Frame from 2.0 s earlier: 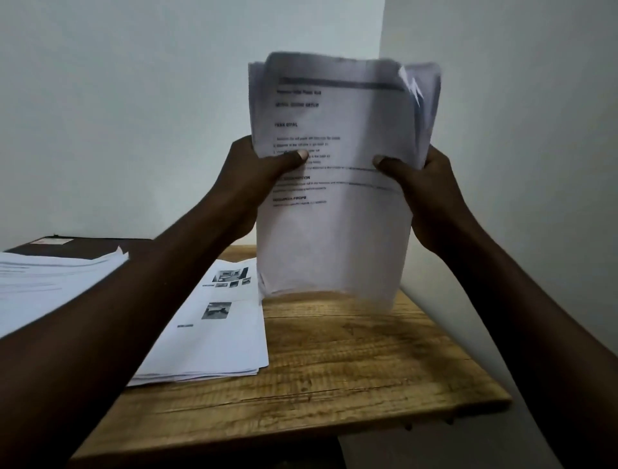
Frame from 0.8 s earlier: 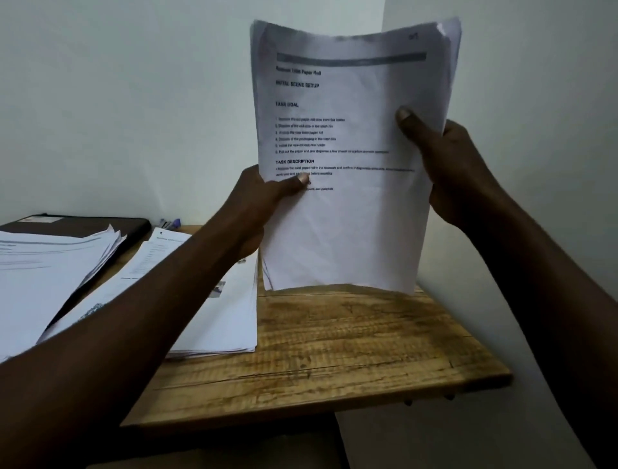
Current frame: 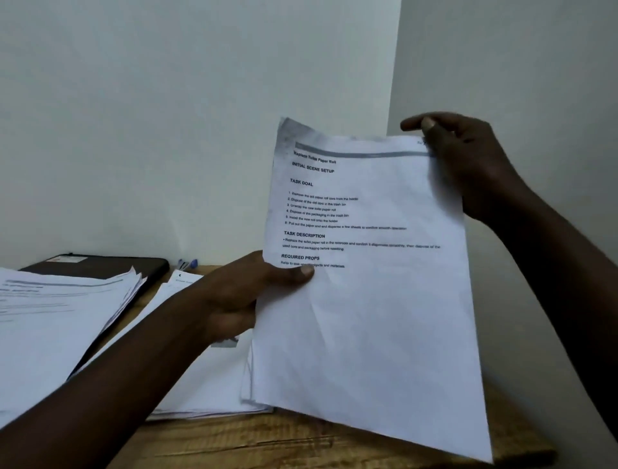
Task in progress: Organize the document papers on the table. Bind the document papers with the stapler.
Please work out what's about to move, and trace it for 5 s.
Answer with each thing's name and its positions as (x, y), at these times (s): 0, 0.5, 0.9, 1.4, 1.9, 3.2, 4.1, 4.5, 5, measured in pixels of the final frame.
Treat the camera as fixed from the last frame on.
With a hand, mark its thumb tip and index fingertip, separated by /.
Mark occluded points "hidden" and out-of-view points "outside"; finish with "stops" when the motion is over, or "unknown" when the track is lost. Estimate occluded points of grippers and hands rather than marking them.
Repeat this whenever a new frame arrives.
stack of text-only printed papers: (365, 280) (294, 321) (265, 347) (281, 345) (274, 350) (245, 353) (275, 340) stops
small blue and silver stapler: (186, 265) (186, 265) (186, 265) (186, 265) (186, 265) (180, 262) (298, 249) (278, 259) (277, 263)
left hand: (318, 281)/(332, 263) (249, 232)/(263, 239) (229, 267)/(236, 268) (230, 277)/(243, 278) (230, 277)/(236, 284) (218, 286)/(227, 294) (230, 274)/(234, 279) (229, 270)/(227, 267) (235, 268)/(239, 271)
right hand: (426, 120)/(405, 126) (334, 225)/(318, 234) (321, 262)/(311, 264) (333, 269)/(323, 271) (308, 249)/(309, 246) (171, 262)/(176, 260) (295, 223)/(276, 232) (267, 264)/(269, 256) (263, 275)/(262, 254)

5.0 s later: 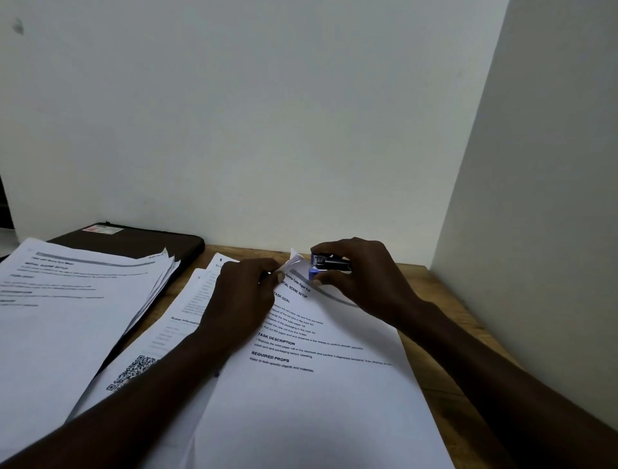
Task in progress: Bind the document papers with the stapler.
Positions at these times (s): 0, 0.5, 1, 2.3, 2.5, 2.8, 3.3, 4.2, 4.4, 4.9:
stack of text-only printed papers: (319, 363) (323, 362) (324, 374) (323, 376) (322, 376) (322, 377) (313, 374) stops
small blue and silver stapler: (330, 265) (340, 258) (334, 263) (331, 264) (330, 263) (330, 263) (321, 262) (310, 280) (312, 275) (317, 272)
left hand: (278, 266)/(282, 268) (287, 267)/(293, 276) (295, 263)/(304, 263) (294, 274)/(298, 264) (294, 273)/(294, 268) (294, 274)/(295, 269) (286, 273)/(283, 272) (290, 271)/(290, 277) (287, 272)/(280, 274) (287, 271)/(281, 275)
right hand: (312, 278)/(312, 252) (307, 272)/(310, 252) (311, 268)/(319, 275) (312, 269)/(315, 272) (311, 267)/(313, 271) (312, 269)/(315, 273) (306, 277)/(311, 239) (293, 287)/(296, 263) (293, 284)/(299, 262) (304, 284)/(301, 257)

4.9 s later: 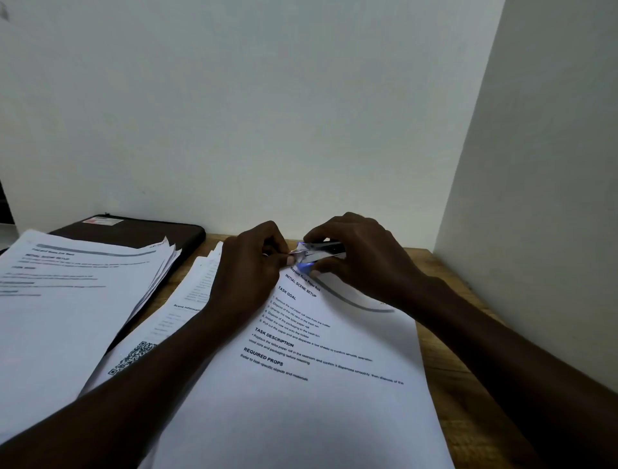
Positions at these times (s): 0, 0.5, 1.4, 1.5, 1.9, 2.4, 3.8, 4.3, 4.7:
stack of text-only printed papers: (314, 358) (315, 360) (316, 363) (316, 363) (318, 365) (317, 365) (326, 369) (291, 308) (300, 320)
small blue and silver stapler: (320, 254) (317, 262) (318, 262) (318, 262) (319, 264) (312, 262) (369, 249) (359, 263) (350, 277)
left hand: (289, 255)/(283, 259) (294, 257)/(286, 259) (299, 264)/(291, 266) (299, 264)/(290, 266) (311, 295)/(304, 251) (306, 272)/(300, 263) (289, 251)/(290, 259) (231, 200)/(245, 202) (233, 222)/(239, 228)
right hand: (306, 267)/(303, 241) (312, 268)/(302, 249) (311, 269)/(305, 248) (310, 269)/(304, 249) (310, 268)/(303, 247) (308, 264)/(300, 250) (360, 256)/(363, 245) unknown

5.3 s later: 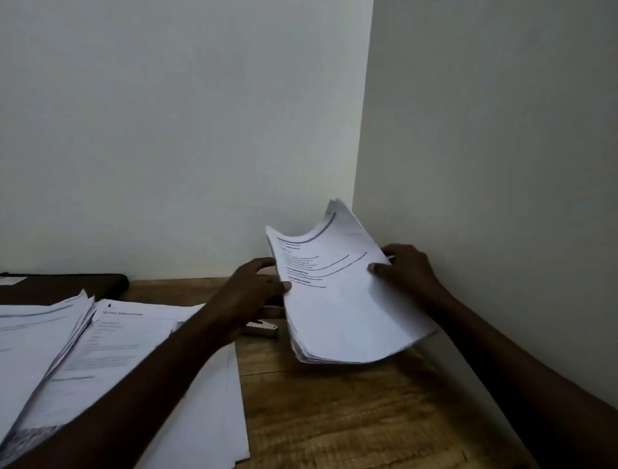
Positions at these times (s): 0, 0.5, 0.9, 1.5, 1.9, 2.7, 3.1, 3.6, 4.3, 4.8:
stack of text-only printed papers: (343, 295) (351, 326) (340, 327) (340, 335) stops
stack of papers with photos and QR code: (130, 367) (130, 367) (130, 367) (130, 367) (130, 367) (130, 367) (145, 396) (201, 330) (95, 339) (126, 314)
small blue and silver stapler: (259, 330) (259, 330) (259, 330) (259, 330) (239, 318) hidden hidden hidden hidden hidden
left hand: (289, 289)/(287, 265) (313, 330)/(306, 314) (319, 323)/(309, 313) (137, 317)/(131, 307) (139, 330)/(138, 321) (148, 331)/(150, 333) (141, 325)/(147, 326) (159, 271)/(123, 248) (124, 213)/(121, 194) (134, 250)/(140, 232)
right hand: (371, 268)/(373, 263) (373, 307)/(373, 284) (360, 307)/(363, 295) (251, 327)/(254, 298) (248, 311)/(255, 304) (200, 298)/(229, 281) (196, 319)/(191, 315) (276, 241)/(273, 238) (227, 178)/(232, 171) (228, 213)/(227, 207)

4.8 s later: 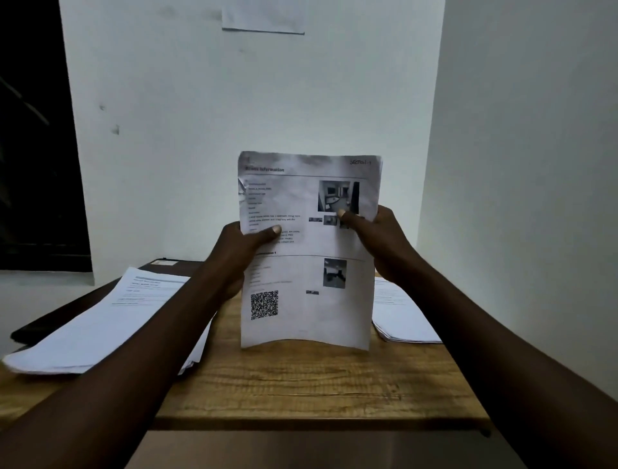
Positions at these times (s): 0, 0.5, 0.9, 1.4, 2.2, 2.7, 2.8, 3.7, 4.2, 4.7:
stack of papers with photos and QR code: (309, 251) (313, 299) (308, 318) (306, 315) (304, 315) (303, 311) stops
left hand: (280, 232)/(280, 222) (267, 255)/(273, 256) (270, 266)/(275, 274) (260, 267)/(265, 270) (259, 265)/(262, 268) (256, 258)/(256, 267) (254, 260)/(256, 265) stops
right hand: (338, 209)/(338, 205) (332, 261)/(330, 266) (327, 289)/(328, 292) (339, 273)/(343, 265) (341, 267)/(343, 266) (321, 258)/(317, 277) (326, 258)/(319, 275) (342, 263)/(345, 249) (340, 260)/(341, 258) (337, 256)/(353, 251)

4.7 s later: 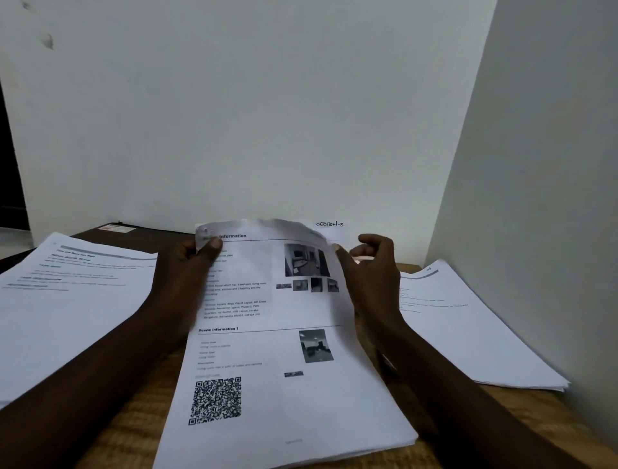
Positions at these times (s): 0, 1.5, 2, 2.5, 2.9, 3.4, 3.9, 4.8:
stack of papers with photos and QR code: (275, 331) (278, 335) (273, 335) (273, 329) (272, 331) (268, 327) (279, 328) (291, 224)
left hand: (219, 240)/(228, 245) (226, 240)/(235, 241) (221, 241)/(230, 244) (216, 237)/(225, 242) (218, 237)/(227, 241) (212, 236)/(220, 242) (219, 234)/(229, 237) (249, 172)/(251, 163)
right hand: (335, 243)/(357, 237) (339, 246)/(363, 231) (342, 247)/(347, 251) (330, 243)/(334, 242) (337, 243)/(351, 234) (315, 258)/(322, 257) (329, 241)/(328, 244) (329, 177)/(338, 147)

